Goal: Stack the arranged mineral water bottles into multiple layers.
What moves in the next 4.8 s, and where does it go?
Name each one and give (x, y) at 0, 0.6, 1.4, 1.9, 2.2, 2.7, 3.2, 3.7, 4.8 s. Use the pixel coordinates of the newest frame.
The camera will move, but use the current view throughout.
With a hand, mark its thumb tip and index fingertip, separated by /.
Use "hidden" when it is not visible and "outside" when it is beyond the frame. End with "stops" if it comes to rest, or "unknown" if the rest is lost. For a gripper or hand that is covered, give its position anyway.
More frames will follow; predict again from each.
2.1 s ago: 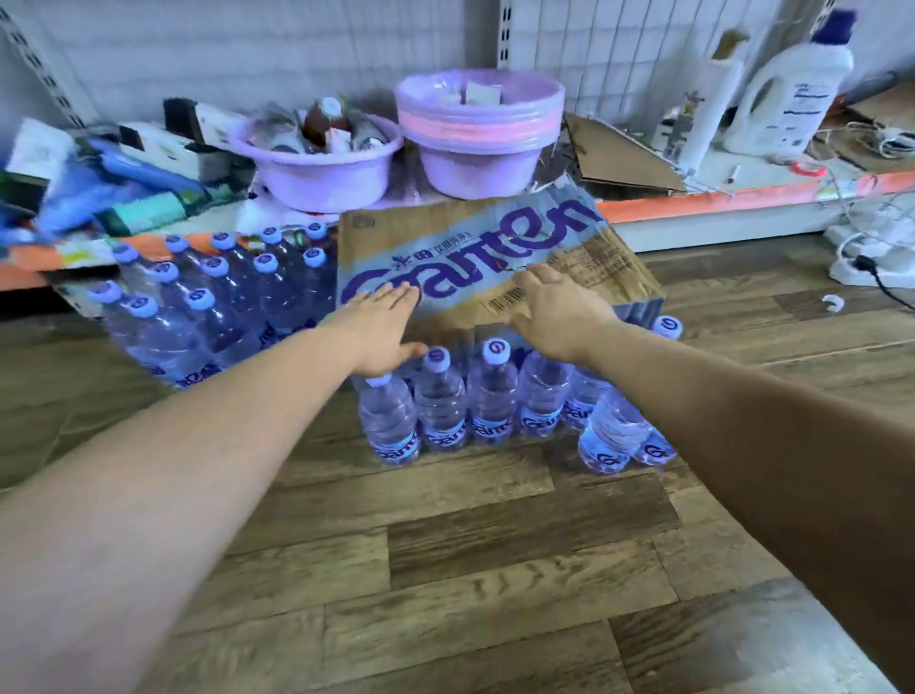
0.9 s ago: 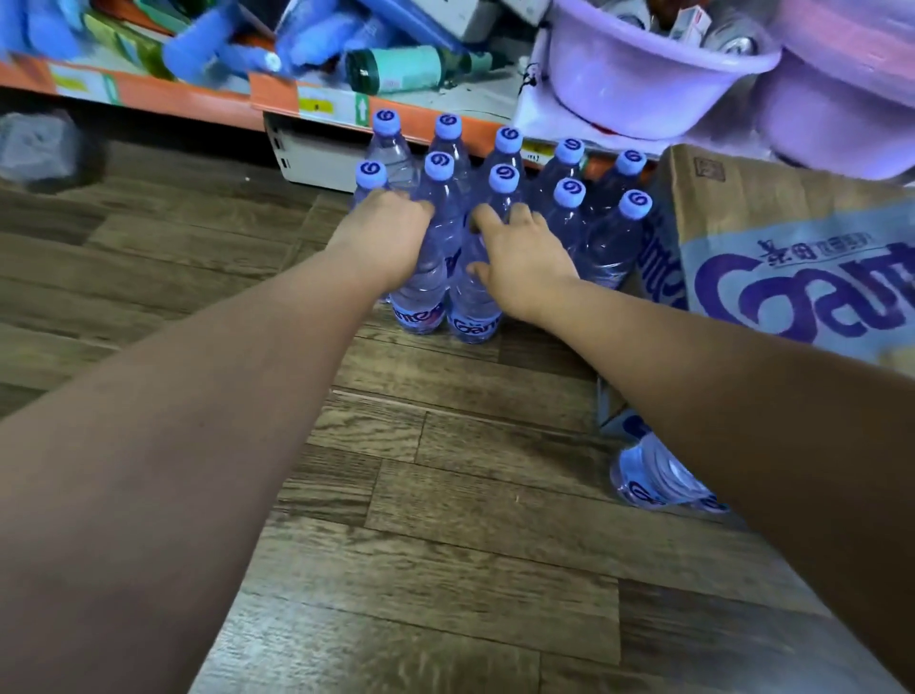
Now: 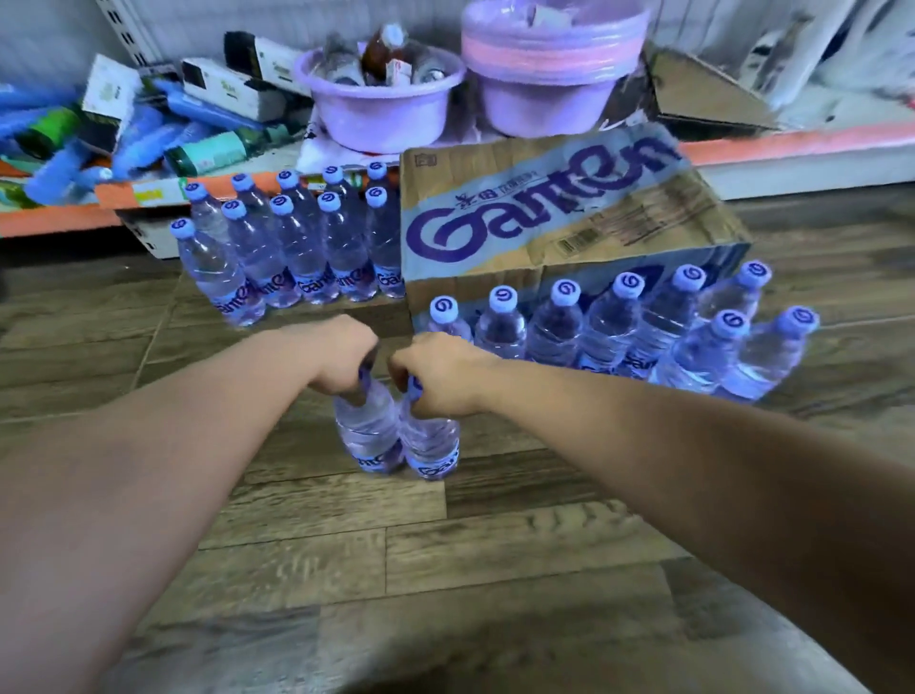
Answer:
Ganten water bottle: (369, 425) (568, 409) (565, 390) (569, 398) stops
Ganten water bottle: (430, 432) (684, 405) (659, 390) (620, 398) stops
Ganten water bottle: (217, 275) (217, 275) (217, 275) (217, 275) (217, 275) (217, 275) (226, 284) (225, 295) (424, 422)
Ganten water bottle: (260, 258) (260, 258) (260, 258) (260, 258) (260, 258) (260, 258) (256, 264) (252, 286) (493, 394)
left hand: (358, 393)/(349, 379) (588, 389)/(568, 366) (594, 356)/(589, 352) (442, 276)/(425, 204) (285, 266)/(256, 206) (195, 249)/(165, 204) (190, 245)/(191, 223) (198, 274)/(197, 257) (428, 395)/(407, 372)
right hand: (415, 395)/(401, 378) (657, 369)/(641, 347) (637, 339)/(634, 306) (462, 278)/(468, 220) (337, 264)/(339, 211) (222, 246)/(223, 201) (235, 229)/(235, 202) (254, 273)/(249, 261) (486, 362)/(474, 350)

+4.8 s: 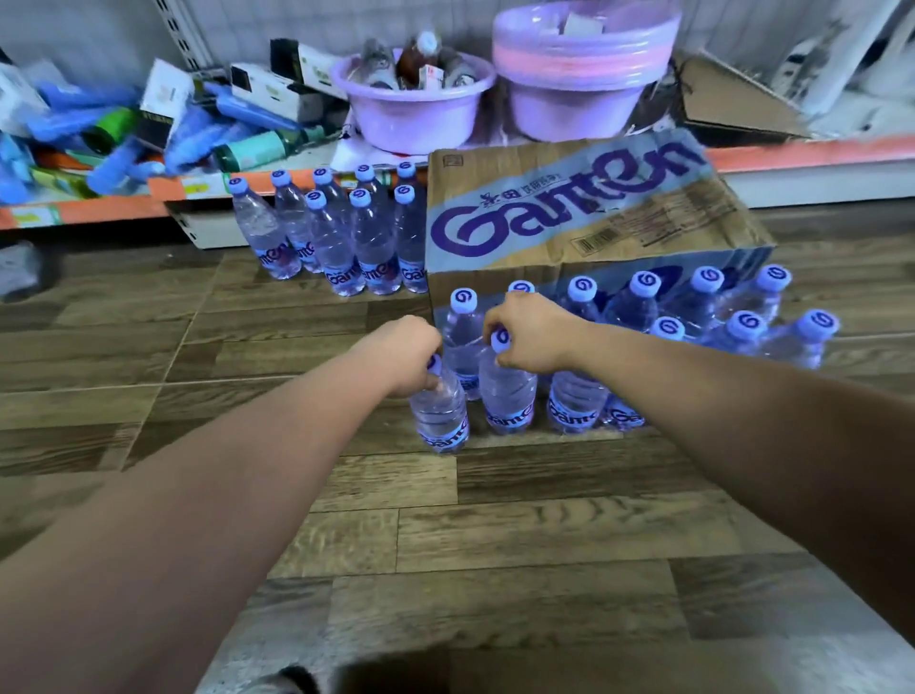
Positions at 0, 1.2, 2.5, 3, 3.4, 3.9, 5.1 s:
Ganten water bottle: (439, 408) (464, 376) stops
Ganten water bottle: (506, 384) (529, 367) stops
Ganten water bottle: (375, 243) (375, 243) (376, 258) (365, 276) (326, 376) (379, 457) (486, 456)
Ganten water bottle: (412, 238) (412, 238) (404, 250) (388, 272) (367, 364) (440, 454) (546, 450)
left hand: (444, 380)/(426, 359) (445, 305)/(431, 285) (361, 231)/(370, 200) (327, 259)/(338, 238) (319, 340)/(306, 317) (381, 425)/(369, 401) (524, 410)/(492, 384)
right hand: (501, 351)/(490, 340) (465, 298)/(474, 283) (409, 222)/(401, 199) (393, 252)/(386, 234) (353, 335)/(357, 317) (421, 426)/(422, 403) (510, 399)/(526, 376)

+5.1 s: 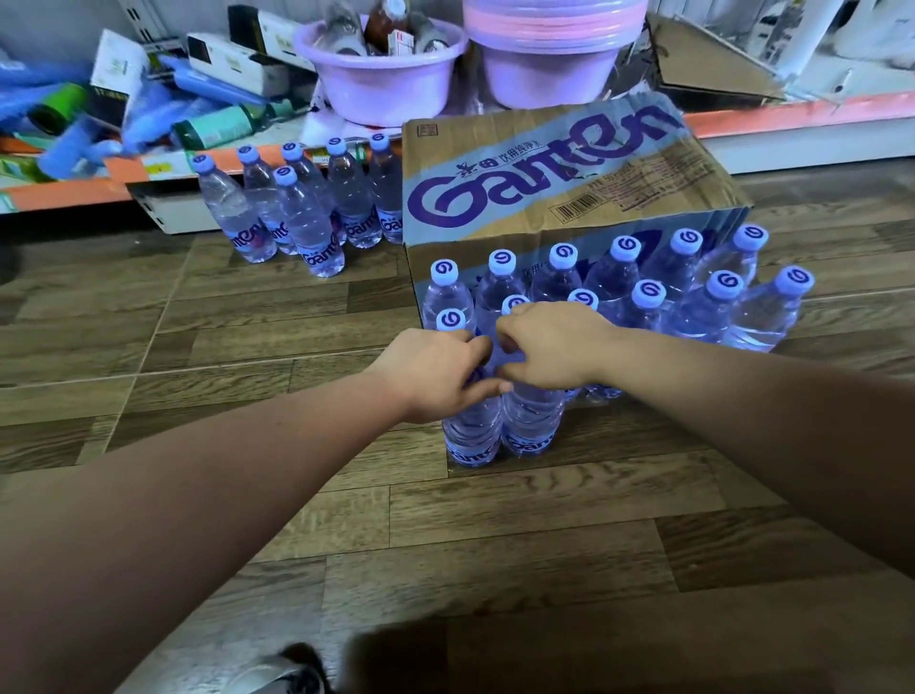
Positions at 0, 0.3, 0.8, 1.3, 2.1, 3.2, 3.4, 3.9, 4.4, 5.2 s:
Ganten water bottle: (472, 426) (459, 392) stops
Ganten water bottle: (530, 415) (538, 394) stops
Ganten water bottle: (233, 209) (233, 209) (233, 209) (233, 209) (250, 241) (301, 476) (355, 493) (561, 481) (619, 432) (594, 399)
Ganten water bottle: (310, 223) (310, 223) (310, 223) (312, 231) (300, 243) (367, 474) (451, 510) (621, 471) (671, 404) (653, 397)
left hand: (506, 377)/(474, 354) (407, 271)/(389, 271) (234, 219)/(217, 182) (215, 195)/(200, 151) (224, 232)/(228, 210) (287, 447)/(286, 419) (337, 472)/(341, 454) (569, 455)/(566, 437) (646, 395)/(643, 377) (628, 360)/(609, 340)
right hand: (493, 367)/(508, 344) (432, 292)/(440, 267) (303, 230)/(309, 194) (291, 192)/(283, 182) (285, 219)/(281, 206) (345, 456)/(342, 424) (438, 493)/(436, 464) (640, 451)/(623, 420) (701, 382)/(690, 353) (673, 362)/(664, 324)

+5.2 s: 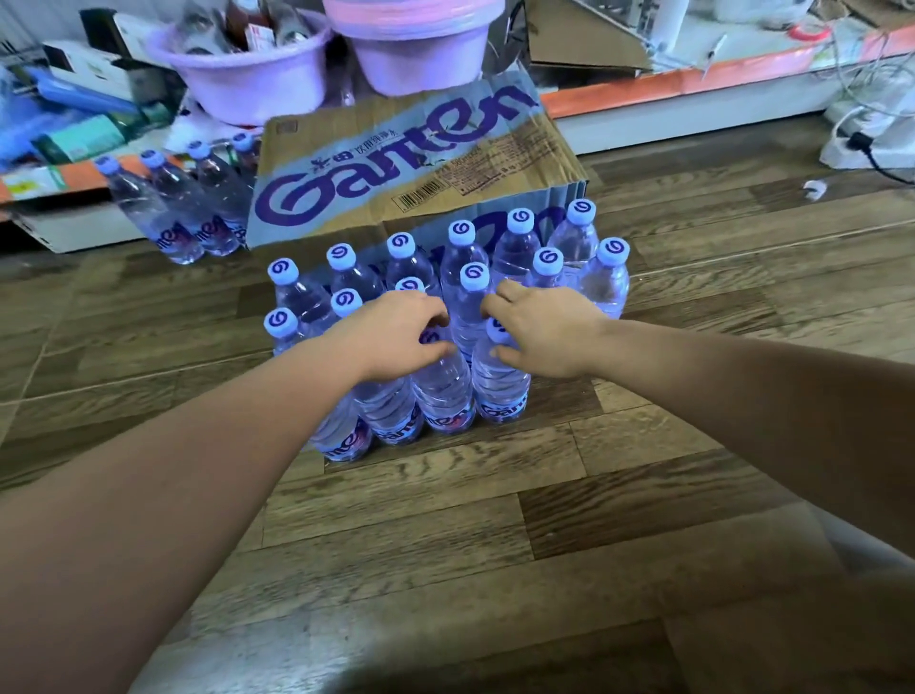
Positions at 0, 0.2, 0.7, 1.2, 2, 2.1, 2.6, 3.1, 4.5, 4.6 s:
Ganten water bottle: (442, 384) (431, 365) stops
Ganten water bottle: (224, 189) (224, 189) (224, 189) (224, 189) (227, 206) (225, 208) (165, 273) (12, 143) (583, 326) (581, 330)
Ganten water bottle: (247, 160) (247, 160) (247, 160) (247, 160) (245, 193) (242, 197) (192, 253) (79, 94) (667, 284) (656, 299)
left hand: (448, 344)/(438, 325) (395, 262)/(388, 267) (158, 225)/(126, 184) (166, 176)/(144, 130) (184, 182)/(198, 164) (182, 195)/(196, 176) (134, 240)/(136, 221) outside (593, 288)/(578, 266) (588, 307)/(577, 287)
right hand: (490, 342)/(488, 305) (442, 294)/(457, 270) (238, 192)/(245, 151) (211, 180)/(220, 136) (238, 172)/(233, 151) (233, 177)/(232, 158) (181, 230)/(184, 222) (22, 11)/(21, 5) (656, 256)/(627, 244) (647, 275)/(623, 262)

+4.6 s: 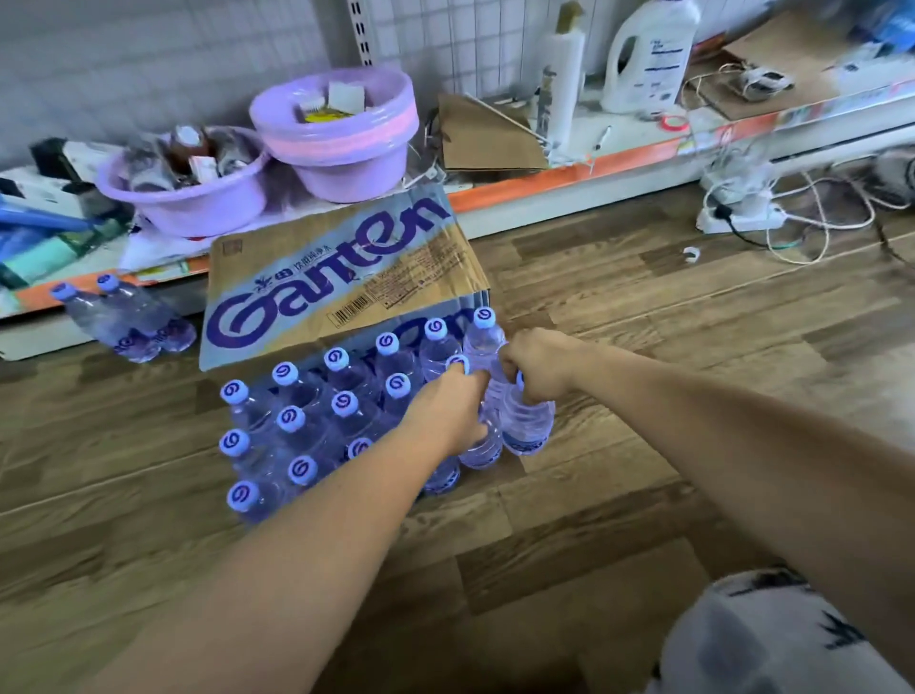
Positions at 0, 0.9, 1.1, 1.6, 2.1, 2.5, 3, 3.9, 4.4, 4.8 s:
Ganten water bottle: (526, 415) (509, 445) stops
Ganten water bottle: (107, 323) (107, 323) (107, 323) (107, 323) (107, 323) (94, 370) (54, 528) (279, 612) (270, 589) (263, 588)
Ganten water bottle: (149, 315) (149, 315) (149, 315) (149, 315) (149, 315) (146, 356) (133, 500) (342, 570) (333, 548) (335, 547)
left hand: (481, 419)/(473, 401) (463, 382)/(447, 354) (323, 343)/(313, 318) (62, 313)/(22, 268) (82, 311)/(78, 278) (57, 366)/(58, 343) (1, 518)/(7, 487) (254, 606)/(252, 566) (257, 577)/(253, 541) (251, 579)/(247, 540)
right hand: (525, 389)/(510, 374) (434, 328)/(433, 324) (301, 302)/(304, 288) (111, 314)/(115, 278) (108, 304)/(110, 277) (109, 336)/(104, 328) (52, 488)/(49, 472) (306, 570)/(294, 549) (305, 541)/(306, 520) (306, 541)/(301, 521)

